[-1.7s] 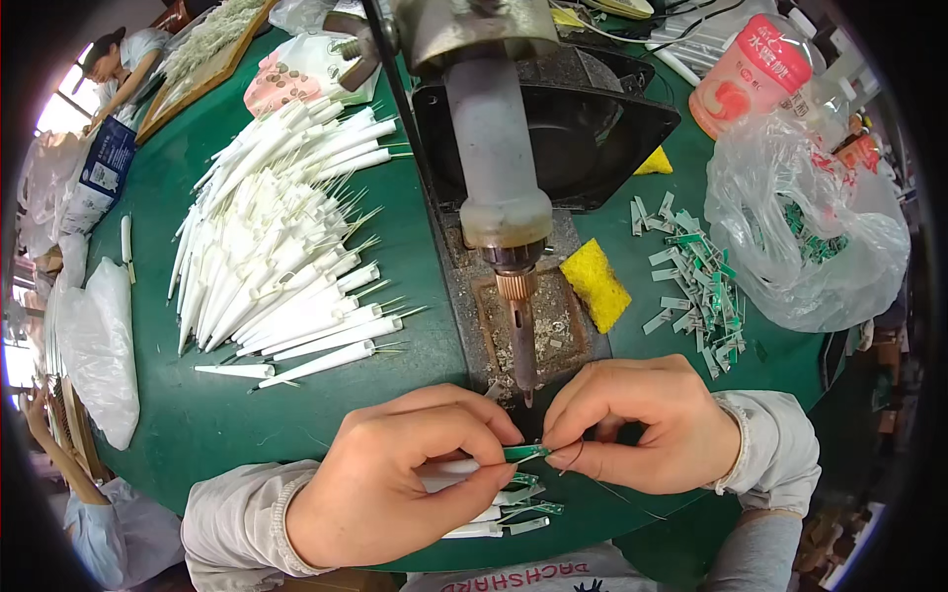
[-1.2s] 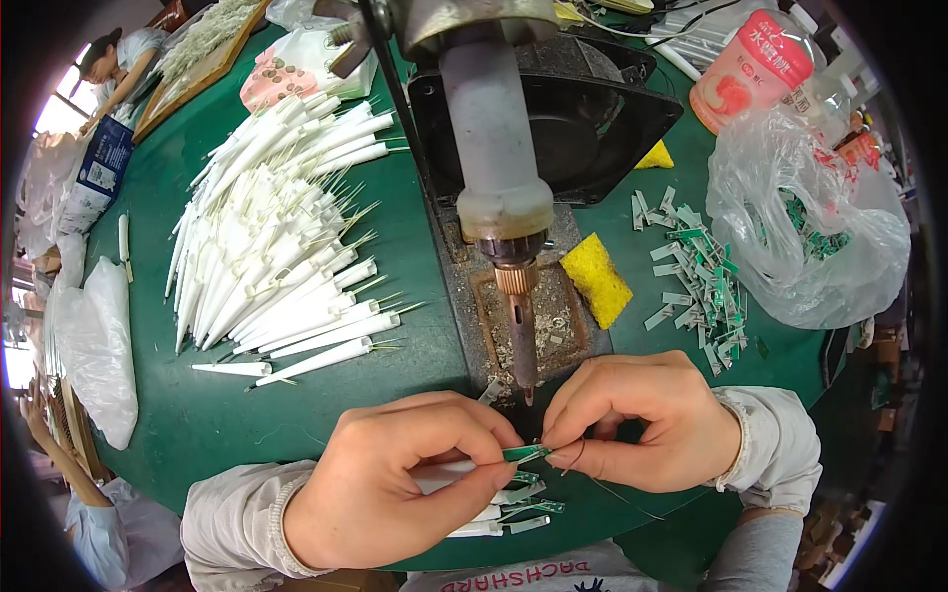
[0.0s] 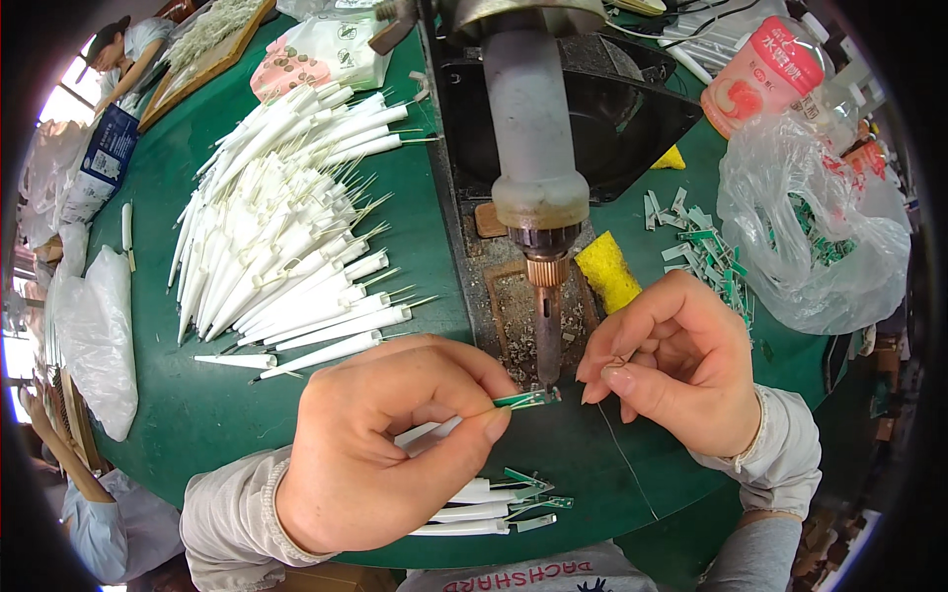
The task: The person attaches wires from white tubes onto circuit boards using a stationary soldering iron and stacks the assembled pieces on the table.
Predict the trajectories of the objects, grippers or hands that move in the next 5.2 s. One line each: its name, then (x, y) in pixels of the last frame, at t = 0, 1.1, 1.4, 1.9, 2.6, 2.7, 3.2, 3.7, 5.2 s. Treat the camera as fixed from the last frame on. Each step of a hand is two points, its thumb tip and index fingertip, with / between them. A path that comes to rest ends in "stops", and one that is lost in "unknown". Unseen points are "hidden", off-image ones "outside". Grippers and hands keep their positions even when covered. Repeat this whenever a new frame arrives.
thin solder wire: (618, 444) (718, 420) (713, 412) (706, 430) (596, 485) (592, 485) (588, 499) (585, 494) (610, 473)
white tube with wires: (430, 434) (458, 480) (456, 474) (453, 464) stops
small green circuit board: (527, 400) (524, 462) stops
white tube with wires: (326, 354) (326, 354) (326, 354) (374, 349) (472, 464) (473, 467) (471, 471) (459, 458) (446, 397)
small green circuit board: hidden hidden (689, 237) (672, 273) (535, 429) (534, 432) (532, 440) (534, 435) (545, 389)
left hand: (493, 425)/(494, 425) (491, 459)/(491, 462) (495, 477)/(493, 469) (390, 372)/(394, 350) (509, 464)/(516, 454) (512, 463)/(519, 453) (511, 464)/(515, 454) (509, 451)/(513, 448) (518, 409)/(505, 408)
right hand: (610, 380)/(618, 339) (699, 271)/(714, 264) (698, 277)/(697, 267) (689, 292)/(694, 278) (565, 440)/(561, 416) (561, 443)/(559, 421) (561, 450)/(555, 435) (563, 446)/(555, 432) (567, 415)/(595, 405)

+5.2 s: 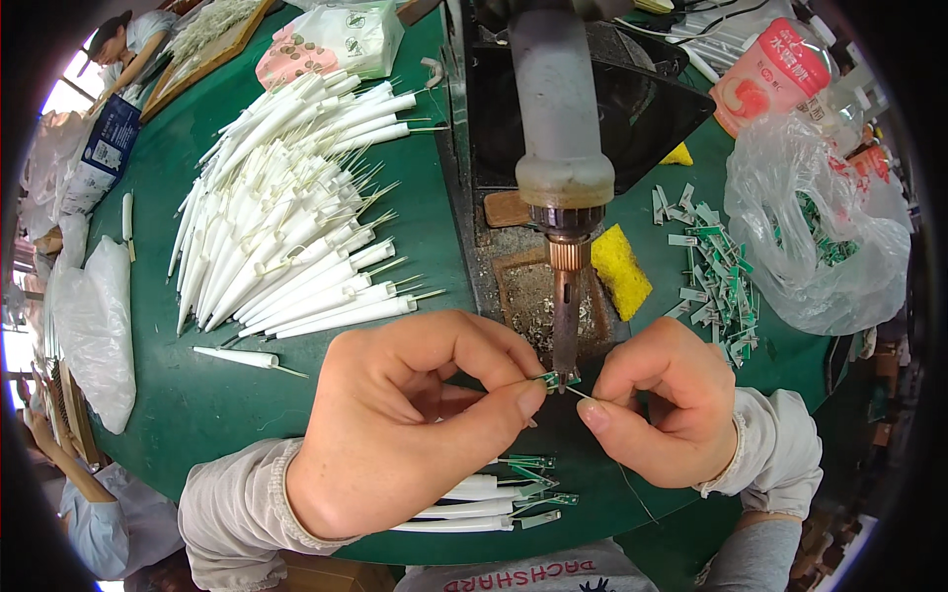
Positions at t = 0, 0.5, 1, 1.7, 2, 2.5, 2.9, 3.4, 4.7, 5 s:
thin solder wire: (621, 468) (638, 460) (731, 435) (728, 456) (602, 432) (689, 484) (686, 482) (660, 485) (659, 510) hidden
white tube with wires: (456, 388) (458, 392) (461, 443) (464, 497) (464, 497) (464, 497) (464, 497) (464, 497) hidden hidden
small green circuit board: (557, 380) (551, 383) (547, 428) (542, 474) (542, 474) (542, 474) (542, 474) (542, 474) hidden hidden
white tube with wires: (353, 317) (353, 317) (353, 317) (397, 348) (418, 361) (454, 384) (451, 383) (450, 430) (449, 468) (457, 468)
small green circuit board: hidden hidden hidden (654, 310) (619, 431) (602, 418) (577, 418) (578, 442) (551, 451) (545, 453)
left hand: (529, 401)/(516, 400) (523, 402)/(511, 400) (518, 480)/(526, 477) (419, 338)/(430, 315) (468, 410)/(486, 390) (462, 404)/(466, 360) (441, 400)/(454, 372) (461, 439)/(491, 411) (498, 475)/(505, 461) (512, 479)/(517, 466)
right hand: (578, 408)/(606, 398) (604, 393)/(630, 387) (706, 327)/(705, 314) (687, 328)/(681, 311) (630, 429)/(623, 414) (616, 428)/(615, 409) (604, 436)/(606, 413) (588, 442)/(599, 428) (589, 443)/(590, 435) (588, 473)/(594, 467)

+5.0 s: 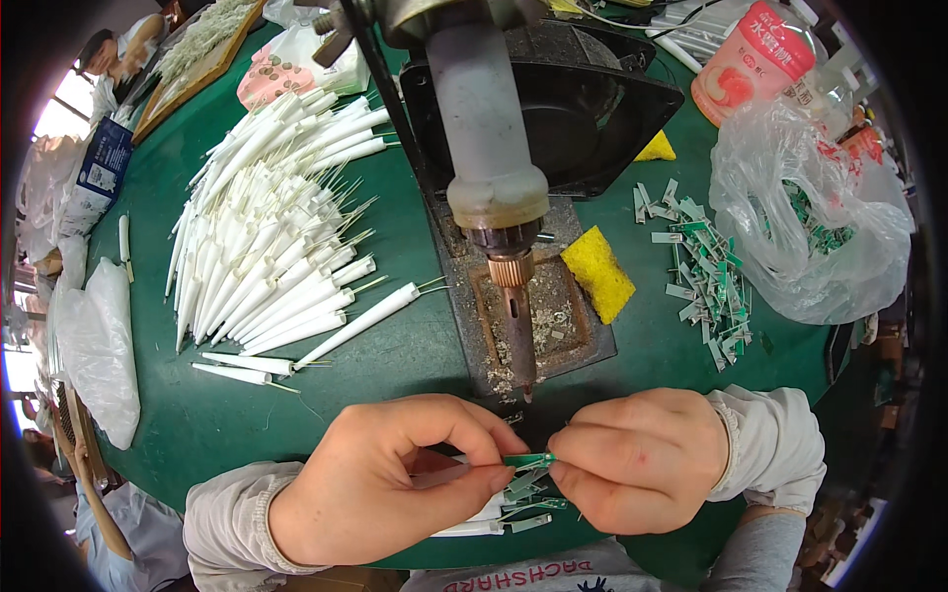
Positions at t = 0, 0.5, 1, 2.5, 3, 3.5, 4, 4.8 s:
thin solder wire: hidden hidden hidden (600, 480) (585, 470) (635, 471) hidden hidden
white tube with wires: (437, 477) (441, 492) (444, 502) (418, 439) (425, 429) (406, 415) (419, 430) (438, 451)
small green circuit board: (527, 460) (526, 477) (527, 483) (518, 396) (514, 393) (501, 389) (534, 466) (517, 465)
white tube with wires: (363, 321) (363, 321) (363, 321) (363, 321) (363, 321) (363, 321) (363, 321) (411, 388)
left hand: (495, 486)/(498, 474) (495, 503)/(498, 491) (499, 510)/(496, 501) (484, 429)/(470, 427) (483, 417)/(469, 417) (465, 411)/(455, 410) (501, 479)/(503, 485) (409, 318)/(413, 282)
right hand: (572, 479)/(577, 473) (579, 481)/(584, 487) (567, 495)/(576, 487) (560, 415)/(586, 412) (554, 404)/(567, 399) (594, 401)/(605, 381) unknown

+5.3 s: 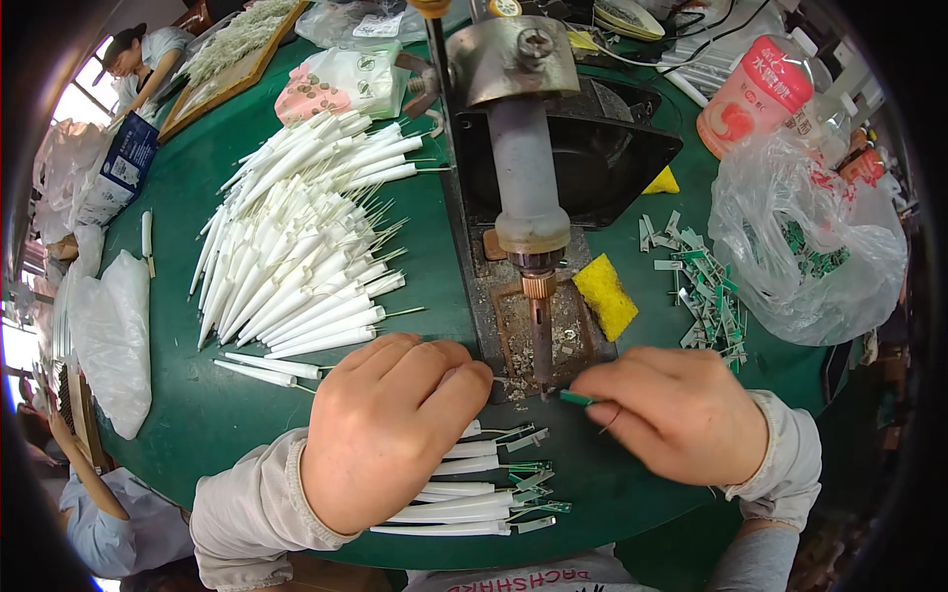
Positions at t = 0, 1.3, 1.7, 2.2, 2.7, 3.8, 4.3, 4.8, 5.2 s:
thin solder wire: (609, 425) (627, 492) (624, 487) (616, 479) (609, 480) (601, 474) (597, 468) (707, 421) (714, 422)
white tube with wires: (468, 429) (459, 464) (460, 467) (458, 460) (450, 431) (453, 429) (438, 429) (457, 454) (454, 453)
small green circuit board: (578, 398) (535, 432) (529, 445) (532, 441) (534, 401) (541, 398) (528, 395) (529, 436) (532, 451)
left hand: (447, 400)/(473, 377) (511, 474)/(512, 457) (506, 472)/(504, 462) (501, 461)/(506, 456) (496, 429)/(501, 418) (515, 423)/(509, 418) (507, 415)/(495, 412) (497, 457)/(498, 456) (513, 487)/(516, 480)
right hand: (610, 405)/(601, 392) (566, 441)/(563, 421) (561, 448)/(551, 432) (560, 446)/(550, 426) (571, 423)/(596, 414) (569, 415)/(588, 410) (568, 415)/(593, 408) (696, 284)/(703, 277) (686, 272)/(684, 265)

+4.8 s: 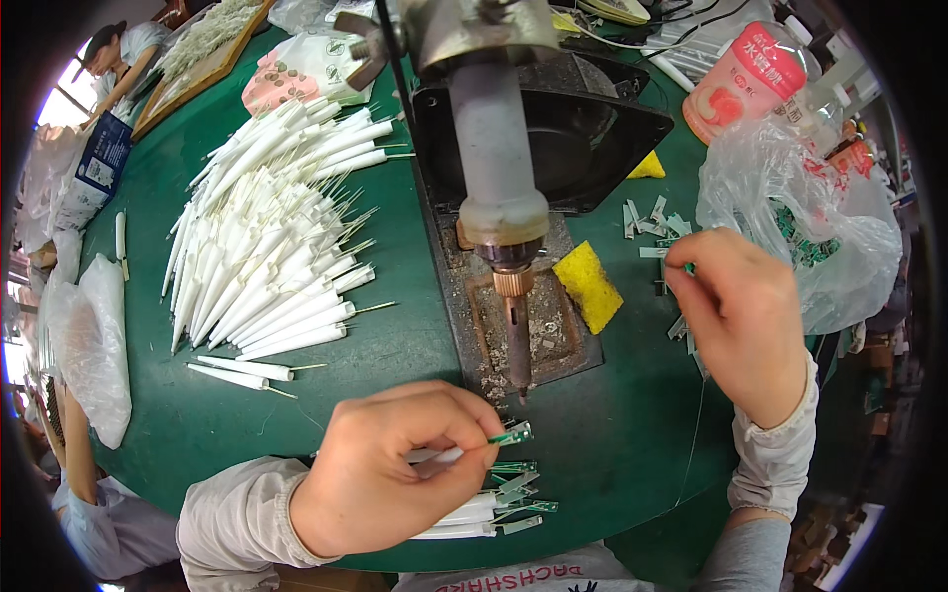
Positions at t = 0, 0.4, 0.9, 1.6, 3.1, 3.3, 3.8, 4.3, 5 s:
thin solder wire: (698, 414) (703, 413) (703, 424) (650, 492) hidden (637, 520) (586, 496) (578, 491) (580, 481)
small green circuit board: (510, 435) (513, 450) (517, 465) (517, 465) hidden hidden hidden hidden hidden
white tube with wires: (302, 327) (302, 327) hidden hidden hidden hidden (436, 481) (426, 474) (426, 432)
small green circuit board: hidden hidden (645, 243) (531, 437) (511, 466) (515, 474) (512, 458) (509, 451) (515, 398)
left hand: (477, 458)/(477, 457) (496, 487)/(498, 480) (358, 328)/(363, 307) (406, 388)/(418, 355) (473, 506)/(501, 470) (470, 496)/(494, 475) (485, 481)/(487, 471) (481, 471)/(482, 468) (476, 430)/(481, 419)
right hand: (684, 271)/(691, 264) (671, 258)/(670, 251) (676, 258)/(674, 242) (567, 441)/(563, 428) (540, 477)/(529, 467) (547, 481)/(538, 467) (547, 457)/(532, 437) (547, 454)/(535, 437) (548, 423)/(575, 411)

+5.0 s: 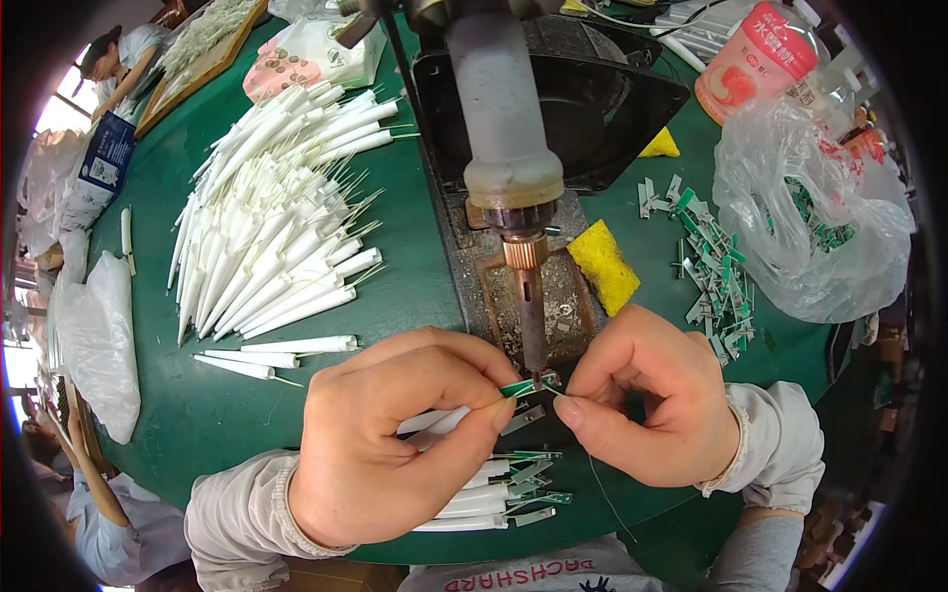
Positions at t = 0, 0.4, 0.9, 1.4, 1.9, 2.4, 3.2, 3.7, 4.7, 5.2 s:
thin solder wire: (595, 474) (591, 469) (586, 466) (690, 420) (736, 418) (733, 419) (730, 418) (719, 421) (631, 525) (641, 502)
white tube with wires: (434, 422) (427, 425) (417, 426) (428, 442) (437, 458) (446, 474) (446, 474) hidden hidden hidden
small green circuit board: (527, 385) (527, 386) (527, 381) (522, 414) (527, 436) (531, 456) (531, 456) (531, 456) hidden hidden
white tube with wires: (304, 345) (304, 345) (304, 345) (304, 345) (304, 345) hidden hidden (458, 415) (422, 493) (452, 451)
left hand: (487, 419)/(491, 407) (485, 418)/(487, 412) (492, 411)/(488, 404) (487, 439)/(489, 439) (507, 509)/(520, 479) (354, 383)/(354, 355) (443, 402)/(457, 373) (420, 422)/(419, 392) (475, 529)/(496, 491) (299, 462)/(286, 438)
right hand: (562, 411)/(591, 399) (561, 409)/(591, 397) (553, 406)/(574, 387) (666, 306)/(685, 311) (709, 284)/(698, 264) (686, 272)/(680, 259) (686, 272)/(676, 256) (673, 287)/(682, 278) (545, 480)/(542, 475) (579, 449)/(579, 447)

